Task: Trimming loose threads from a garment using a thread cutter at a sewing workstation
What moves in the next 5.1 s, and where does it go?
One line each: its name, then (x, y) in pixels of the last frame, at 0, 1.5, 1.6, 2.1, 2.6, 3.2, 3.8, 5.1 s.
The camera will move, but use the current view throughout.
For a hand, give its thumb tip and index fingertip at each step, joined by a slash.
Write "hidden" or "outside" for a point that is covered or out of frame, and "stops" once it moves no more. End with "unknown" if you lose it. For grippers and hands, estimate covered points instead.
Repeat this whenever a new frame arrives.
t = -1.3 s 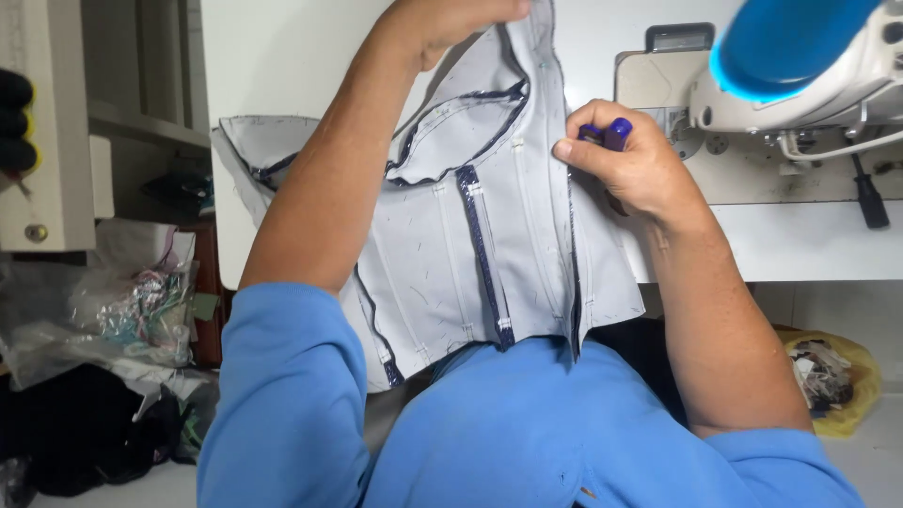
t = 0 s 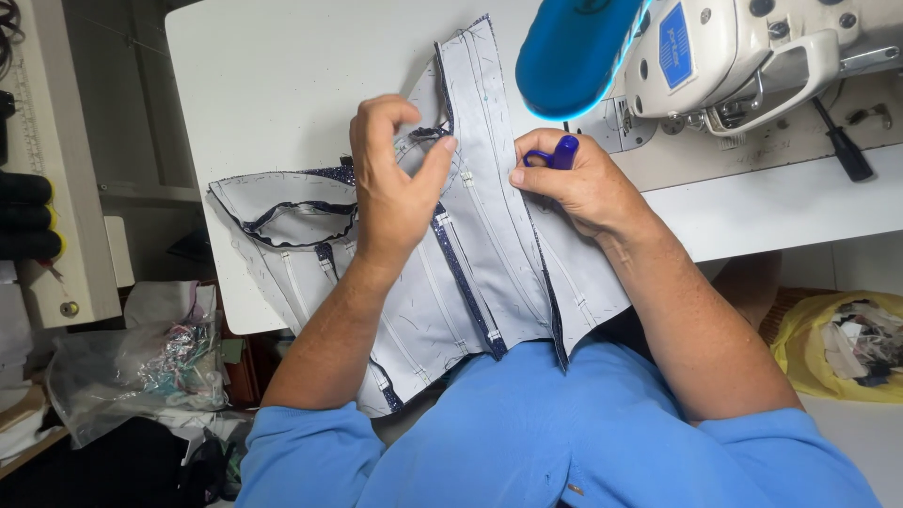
purple thread snips: (559, 154) (563, 147) (557, 151) (578, 157) (593, 160) (616, 187) (574, 190) (560, 195)
left hand: (446, 141)/(416, 124) (474, 54)/(466, 54) (467, 85)/(457, 60) (502, 183)/(468, 144) (525, 206)/(500, 138) (521, 205)/(510, 191) (506, 250)/(516, 199) (513, 256)/(528, 219)
right hand: (509, 177)/(512, 168) (510, 165)/(518, 151) (503, 167)/(508, 157) (523, 170)/(529, 151) (555, 154)/(551, 139) (624, 176)/(595, 176) (565, 198)/(576, 173) (551, 207)/(544, 187)

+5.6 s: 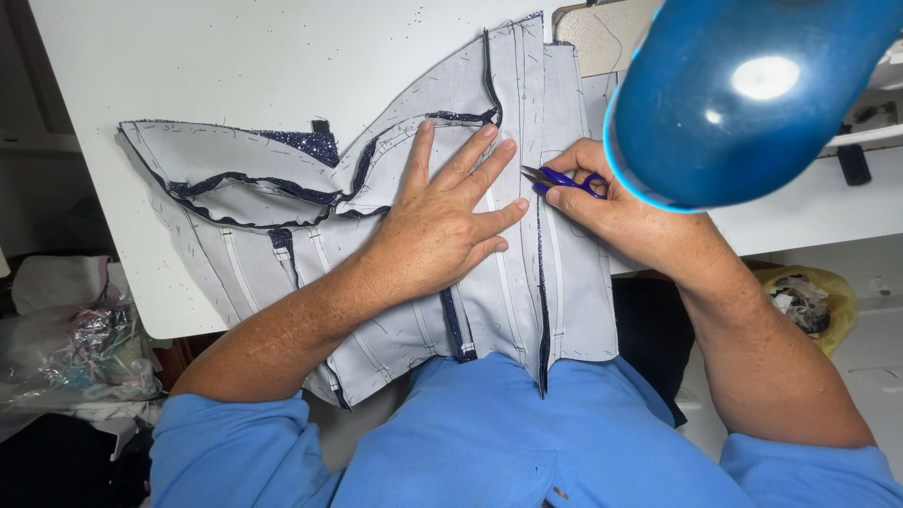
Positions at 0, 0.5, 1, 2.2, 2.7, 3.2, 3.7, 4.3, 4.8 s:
right hand: (549, 193)/(546, 176) (551, 193)/(543, 179) (552, 192)/(546, 177) (550, 192)/(544, 174) (549, 193)/(542, 178) (550, 193)/(544, 174) (555, 193)/(558, 159) (558, 195)/(556, 164) (546, 202)/(547, 166)

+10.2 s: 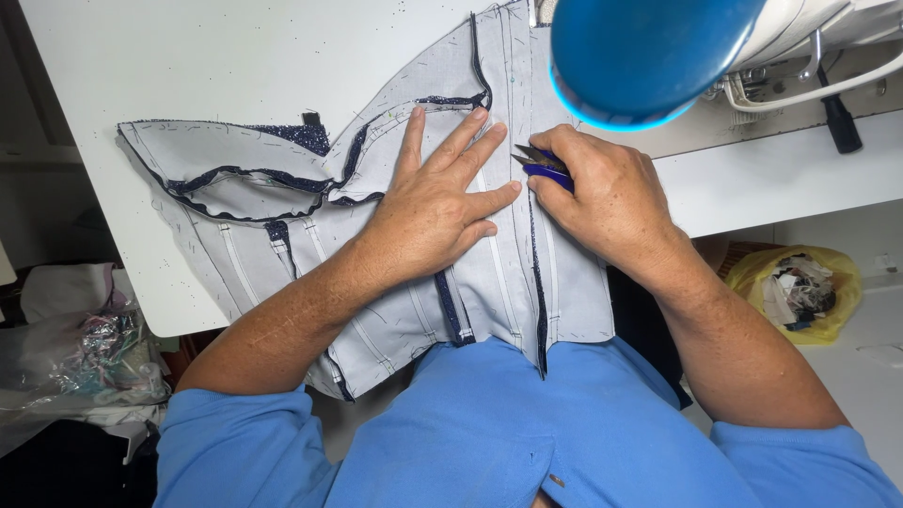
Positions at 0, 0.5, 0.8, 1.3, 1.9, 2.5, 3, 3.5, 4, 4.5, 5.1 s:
grey corset garment with navy seams: (397, 217) (397, 217) (397, 216) (397, 217) (395, 217) (398, 217) (398, 218) (397, 217) (408, 221) (411, 224) (377, 100)
purple thread snips: (547, 167) (545, 166) (540, 167) (529, 165) (544, 166) (544, 166) (542, 167) (557, 161) (575, 191) (525, 195) (442, 107)
left hand: (492, 236)/(520, 192) (493, 236)/(521, 194) (492, 235)/(520, 193) (493, 235)/(519, 194) (495, 236)/(520, 195) (494, 236)/(520, 195) (493, 235)/(519, 197) (493, 234)/(519, 195) (453, 112)/(496, 108) (472, 73)/(471, 63) outside
right hand: (539, 180)/(538, 145) (539, 180)/(538, 148) (536, 177)/(536, 147) (537, 173)/(537, 157) (545, 178)/(539, 142) (544, 178)/(536, 141) (544, 182)/(535, 142) (548, 174)/(547, 142) (529, 206)/(572, 187) (522, 208)/(537, 203) (458, 96)/(457, 86)

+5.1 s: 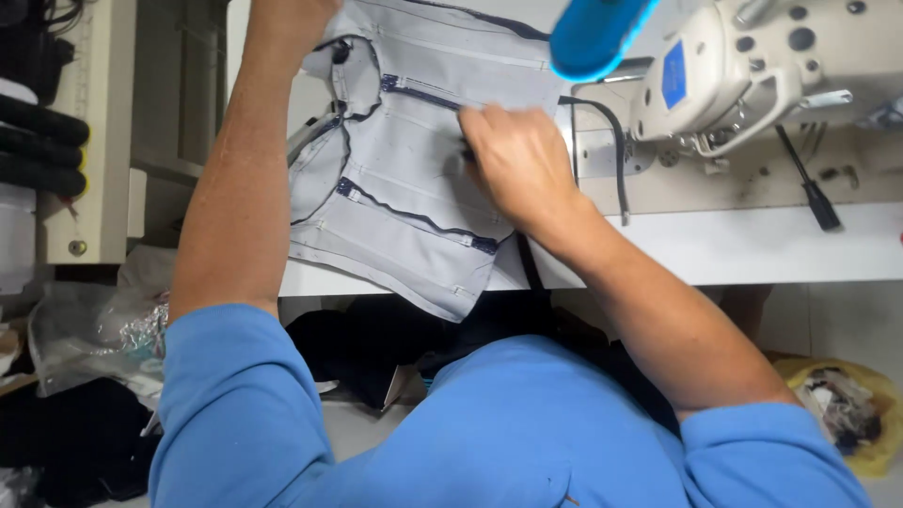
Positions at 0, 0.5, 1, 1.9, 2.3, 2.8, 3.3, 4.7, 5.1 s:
grey corset garment with navy seams: (423, 148) (468, 224) (510, 245) (515, 252) (521, 250) stops
purple thread snips: (467, 152) (522, 189) (520, 239) (497, 228) (492, 228) (490, 227) (485, 226) (499, 229) (613, 220)
left hand: (341, 13)/outside (367, 148)/(378, 135) (419, 200)/(424, 199) (454, 220)/(462, 229) (453, 217)/(462, 224) (456, 218)/(466, 225) (454, 218)/(463, 224) (453, 216)/(463, 219) (434, 202)/(442, 200)
right hand: (481, 147)/(479, 139) (519, 183)/(521, 169) (509, 235)/(506, 207) (481, 244)/(484, 222) (478, 244)/(481, 222) (482, 241)/(483, 219) (485, 241)/(485, 220) (484, 246)/(485, 211) (616, 229)/(619, 190)

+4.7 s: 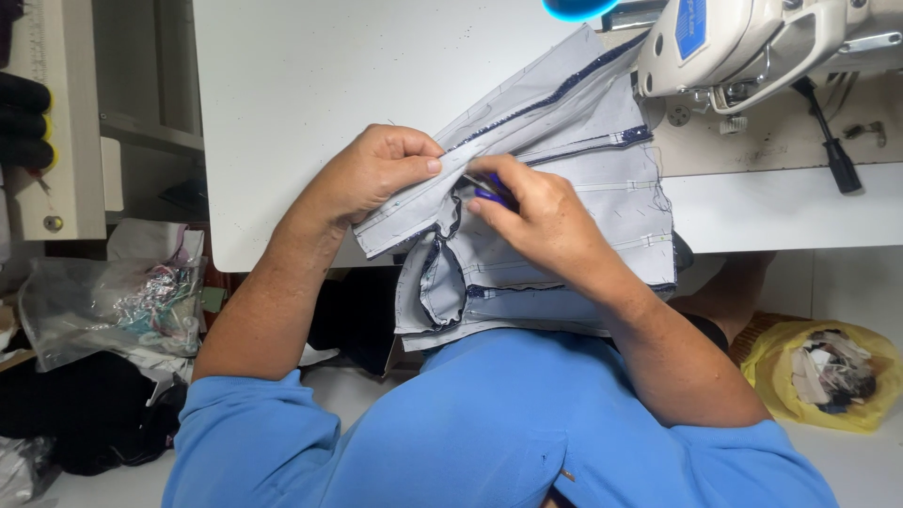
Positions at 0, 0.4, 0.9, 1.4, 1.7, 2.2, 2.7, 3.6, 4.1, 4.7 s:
purple thread snips: (492, 189) (615, 177) (614, 193) stops
red thread snips: hidden outside outside outside outside (589, 254) (489, 229) (463, 207) (453, 192) (452, 184)
left hand: (442, 173)/(452, 176) (421, 159)/(430, 157) (421, 148)/(423, 150) (427, 149)/(428, 153) (420, 147)/(424, 156) (425, 154)/(433, 165) (425, 171)/(434, 172) (425, 170)/(435, 174) stops
right hand: (475, 204)/(475, 166) (617, 185)/(621, 141) outside outside outside (614, 271)/(585, 216) (510, 231)/(487, 207) (467, 224)/(469, 187) (474, 194)/(450, 186) (460, 199)/(454, 178)

